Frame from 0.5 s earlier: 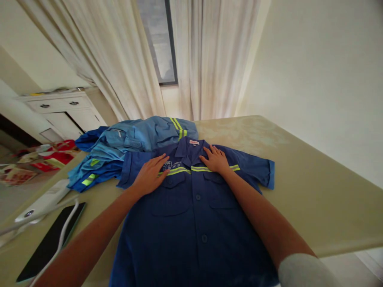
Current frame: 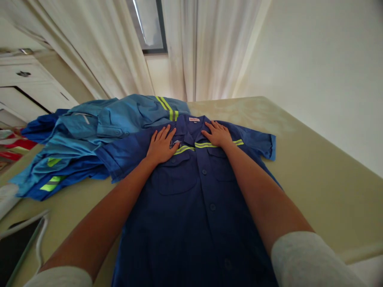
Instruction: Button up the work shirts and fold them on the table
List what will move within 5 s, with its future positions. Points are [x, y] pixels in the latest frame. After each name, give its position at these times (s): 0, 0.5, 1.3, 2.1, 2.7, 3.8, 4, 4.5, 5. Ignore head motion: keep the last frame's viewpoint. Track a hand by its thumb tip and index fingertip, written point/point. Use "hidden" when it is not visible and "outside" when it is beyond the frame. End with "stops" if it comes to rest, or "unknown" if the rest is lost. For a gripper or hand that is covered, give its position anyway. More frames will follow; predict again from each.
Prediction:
navy work shirt with reflective stripes: [200, 195] [200, 194] [202, 190] [201, 185] [210, 192] [208, 185] [209, 188] [211, 191] [207, 192]
left hand: [178, 143]/[175, 129] [176, 141]/[173, 130] [199, 154]/[197, 139] [196, 154]/[196, 143] [203, 154]/[205, 153] [198, 145]/[202, 147] [201, 142]/[201, 146] [213, 152]/[204, 158] [213, 158]/[209, 158]

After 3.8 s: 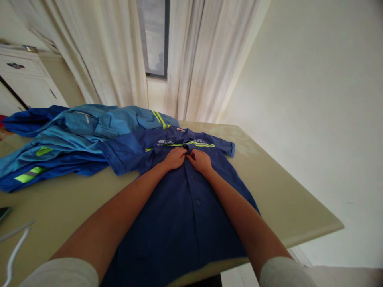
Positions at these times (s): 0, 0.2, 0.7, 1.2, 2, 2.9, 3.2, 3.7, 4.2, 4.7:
left hand: [184, 154]/[187, 157] [186, 153]/[186, 156] [195, 160]/[187, 165] [195, 165]/[192, 164] [193, 165]/[191, 164] [194, 169]/[192, 177] [195, 185]/[194, 189] [195, 185]/[195, 184] [196, 184]/[193, 191] [194, 182]/[191, 189]
right hand: [187, 156]/[190, 157] [186, 161]/[187, 162] [191, 184]/[192, 179] [192, 179]/[192, 180] [193, 178]/[192, 180] [196, 176]/[196, 174] [197, 209]/[199, 202] [196, 217]/[198, 216] [199, 210]/[199, 213] [199, 211]/[198, 213]

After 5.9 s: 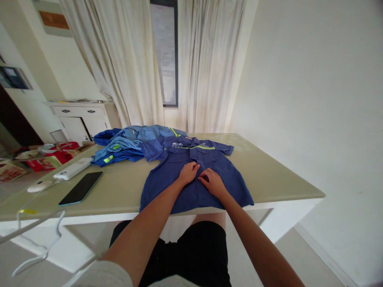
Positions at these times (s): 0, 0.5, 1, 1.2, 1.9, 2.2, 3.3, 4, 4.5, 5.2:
navy work shirt with reflective stripes: [194, 171] [196, 169] [195, 170] [196, 169] [195, 171] [196, 172] [193, 171] [195, 171] [190, 179] [186, 178]
left hand: [199, 164]/[197, 170] [200, 165]/[196, 171] [200, 165]/[196, 172] [200, 166]/[195, 174] [199, 163]/[194, 171] [199, 163]/[192, 171] [201, 164]/[192, 169] [187, 184]/[188, 178] [160, 203]/[161, 187] [187, 193]/[189, 183]
right hand: [199, 177]/[200, 178] [199, 177]/[201, 178] [198, 177]/[201, 179] [198, 178]/[200, 179] [200, 175]/[200, 178] [199, 176]/[200, 178] [200, 177]/[199, 177] [199, 176]/[201, 173] [218, 182]/[216, 185] [195, 196]/[198, 196]

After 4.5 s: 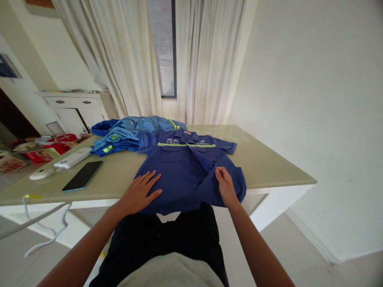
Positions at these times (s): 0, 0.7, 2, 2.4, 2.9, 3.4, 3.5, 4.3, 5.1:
left hand: [160, 190]/[160, 175] [186, 181]/[188, 172] [198, 198]/[202, 194] [196, 195]/[200, 194] [199, 196]/[205, 195] [199, 196]/[202, 196] [199, 196]/[201, 198] [195, 193]/[200, 192] [199, 193]/[200, 194]
right hand: [216, 170]/[214, 173] [194, 183]/[197, 183] [216, 181]/[218, 176] [213, 199]/[207, 187] [208, 190]/[211, 192] [208, 194]/[204, 193] [209, 196]/[204, 195] [204, 197]/[201, 197] [203, 196]/[202, 197]

